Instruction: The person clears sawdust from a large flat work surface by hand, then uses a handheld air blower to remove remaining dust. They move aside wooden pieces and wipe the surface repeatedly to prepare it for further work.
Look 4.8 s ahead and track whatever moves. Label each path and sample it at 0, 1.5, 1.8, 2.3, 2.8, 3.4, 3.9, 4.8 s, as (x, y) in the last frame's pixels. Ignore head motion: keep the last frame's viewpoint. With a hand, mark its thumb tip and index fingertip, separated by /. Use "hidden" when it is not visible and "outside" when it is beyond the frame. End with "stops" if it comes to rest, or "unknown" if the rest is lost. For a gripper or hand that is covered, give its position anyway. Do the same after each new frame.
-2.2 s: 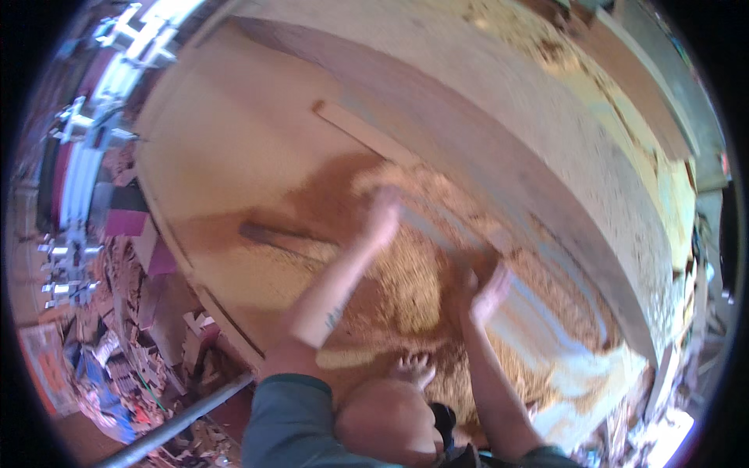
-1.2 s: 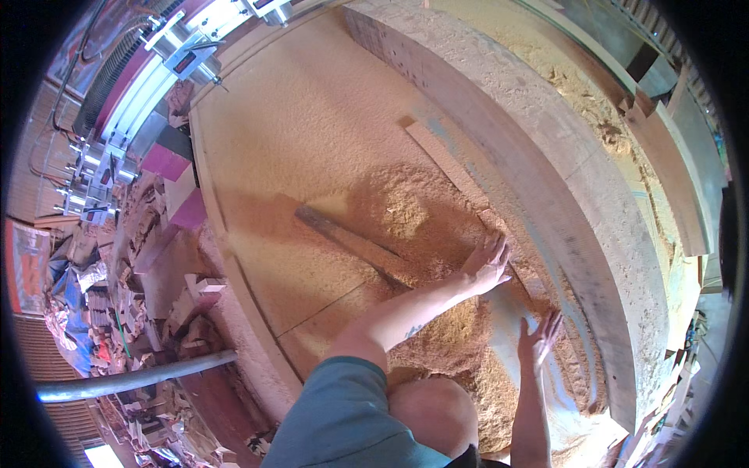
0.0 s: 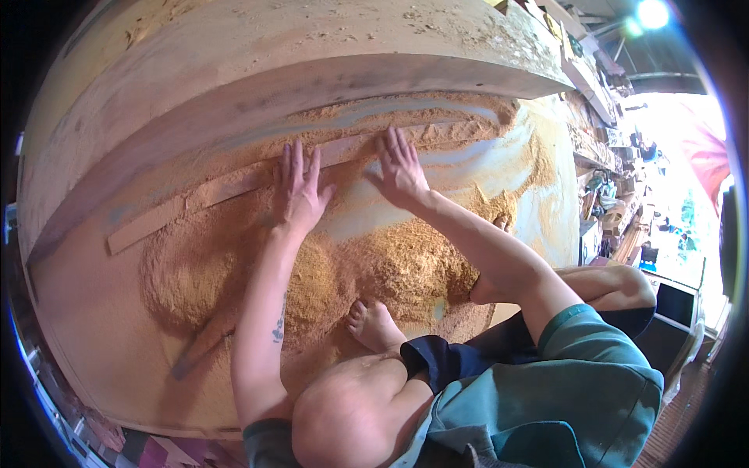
large curved wooden beam: (287, 58) (287, 58) (287, 58) (287, 58) (287, 58) (336, 43) (374, 74) (341, 97)
long thin wooden strip: (328, 153) (268, 186) stops
left hand: (332, 193)/(326, 159) (320, 188)/(296, 172) (332, 124)/(286, 123) (377, 107)/(333, 104) (511, 101)/(494, 96) (414, 50)/(389, 57) (309, 31)/(290, 47) (344, 14)/(297, 17)
right hand: (360, 184)/(369, 145) (462, 123)/(453, 107) (440, 126)/(424, 101) (514, 134)/(514, 118) (574, 87)/(565, 85) (553, 74)/(544, 77) (566, 109)/(560, 114) (575, 117)/(565, 111)

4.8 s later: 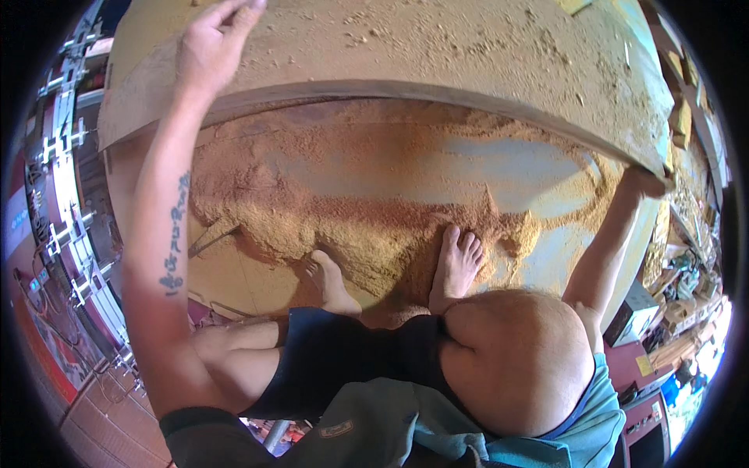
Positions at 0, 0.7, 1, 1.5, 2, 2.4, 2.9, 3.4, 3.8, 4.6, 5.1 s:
large curved wooden beam: (392, 47) (420, 26) (388, 30) (374, 37) (289, 45) (289, 45) (241, 54) (220, 71) (214, 65) (271, 57) (174, 97)
long flat metal blade: (213, 235) (213, 235) (213, 235) (213, 235) (213, 235) (213, 235) (213, 235) (155, 234) (165, 222) (179, 213) (179, 213)
left hand: outside/(247, 3) (234, 23)/(221, 17) (154, 93)/(146, 86) (149, 172)/(149, 174) (267, 140)/(256, 115) (185, 154)/(186, 158) (191, 162)/(192, 159) (220, 227)/(213, 214) (200, 229)/(193, 225) (110, 142)/(120, 134) (109, 150)/(117, 141)
right hand: (677, 176)/(669, 160) (681, 121)/(675, 114) (675, 148)/(670, 143) (676, 189)/(677, 192) (480, 30)/outside (259, 24)/(252, 0) (225, 5)/outside (192, 20)/(228, 3) (209, 12)/outside outside outside

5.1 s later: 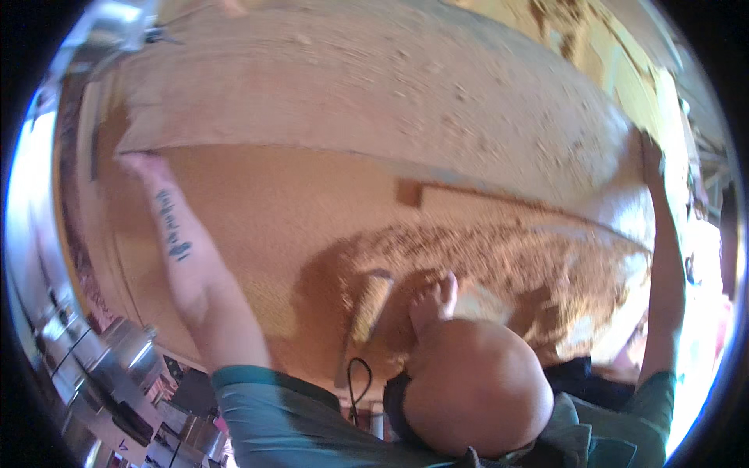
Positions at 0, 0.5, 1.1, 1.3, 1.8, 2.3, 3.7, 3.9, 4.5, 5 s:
large curved wooden beam: (410, 99) (466, 144) (557, 163) (604, 179) (576, 160) (587, 344) stops
left hand: (115, 143)/(130, 127) (115, 185)/(128, 169) (389, 231)/(382, 185) (624, 153)/(613, 119) (618, 115)/(602, 93) (665, 284)/(672, 262) (689, 355)/(686, 350) (671, 396)/(669, 389) (634, 407)/(630, 408) (619, 413)/(613, 417)
right hand: (640, 132)/(641, 128) (633, 123)/(631, 122) (650, 140)/(657, 134) (671, 178)/(679, 173) (635, 275)/(647, 266) (612, 302)/(614, 301) (659, 398)/(645, 404) (632, 432)/(627, 426) (550, 347)/(555, 330) (546, 347)/(552, 328)

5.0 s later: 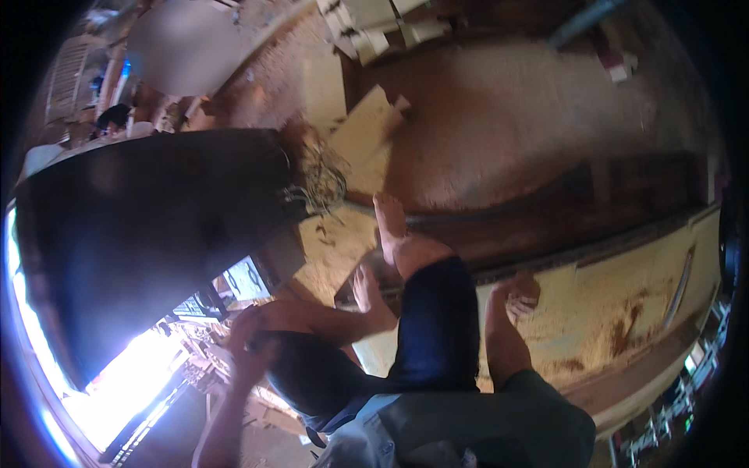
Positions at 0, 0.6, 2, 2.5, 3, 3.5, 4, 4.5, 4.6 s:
left hand: (257, 335)/(244, 310) (228, 16)/(222, 16) (178, 38)/(184, 43) (226, 106)/(235, 107) (138, 74)/(143, 76) (150, 109)/(156, 109) (139, 129)/(144, 126) (107, 158)/(111, 161) (114, 164)/(118, 164)
right hand: (525, 268)/(525, 287) (533, 245)/(523, 257) outside outside (194, 6)/(202, 4) (136, 67)/(139, 65) (135, 82)/(138, 79) (121, 112)/(122, 110) (114, 124)/(115, 122)

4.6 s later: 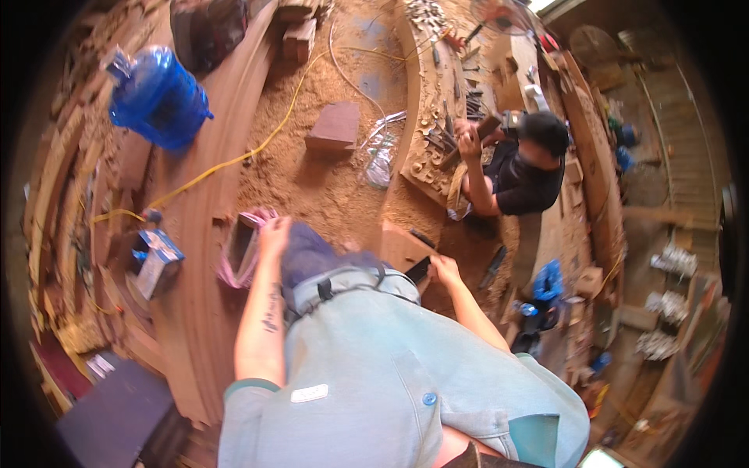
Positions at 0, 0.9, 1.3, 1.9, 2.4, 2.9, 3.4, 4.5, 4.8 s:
yellow air blow gun with hose: hidden hidden (326, 80) (326, 80) (326, 80) (326, 80) outside outside outside
left hand: (292, 219)/(291, 219) (305, 4)/(304, 12) (280, 36)/(276, 45) outside outside outside outside outside outside
right hand: (433, 260)/(433, 266) (397, 129)/(394, 139) (421, 71)/(421, 76) outside outside outside outside outside outside

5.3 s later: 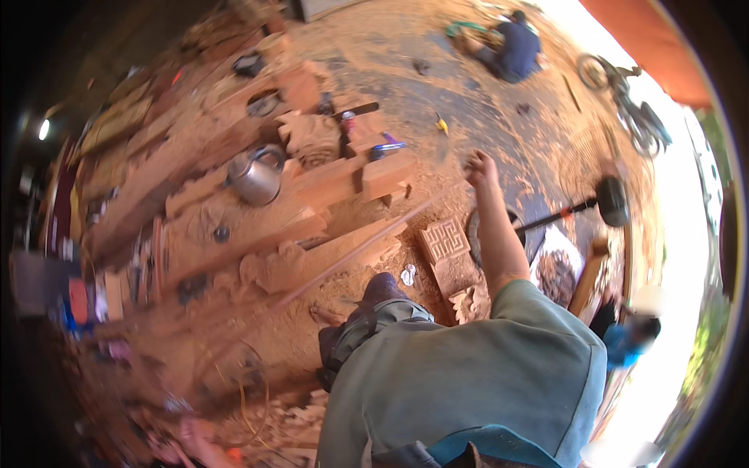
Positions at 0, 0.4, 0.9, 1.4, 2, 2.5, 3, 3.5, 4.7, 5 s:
yellow air blow gun with hose: (404, 220) (343, 267) (220, 305) (135, 372) (64, 289) (45, 300) (75, 363) hidden (49, 361) (52, 353)
left hand: (242, 386)/(243, 371) (222, 417)/(219, 410) (242, 350)/(251, 353) (139, 429)/(151, 433) (149, 430)/(161, 437) (133, 392)/(142, 392) (88, 379)/(91, 377) (122, 393)/(126, 392) (61, 375)/(62, 375) (80, 388)/(82, 389)
right hand: (475, 152)/(472, 155) (480, 176)/(477, 176) (263, 341)/(261, 340) (153, 355)/(155, 383) (92, 226)/(95, 236) (55, 299)/(55, 296) (79, 371)/(81, 371) unknown

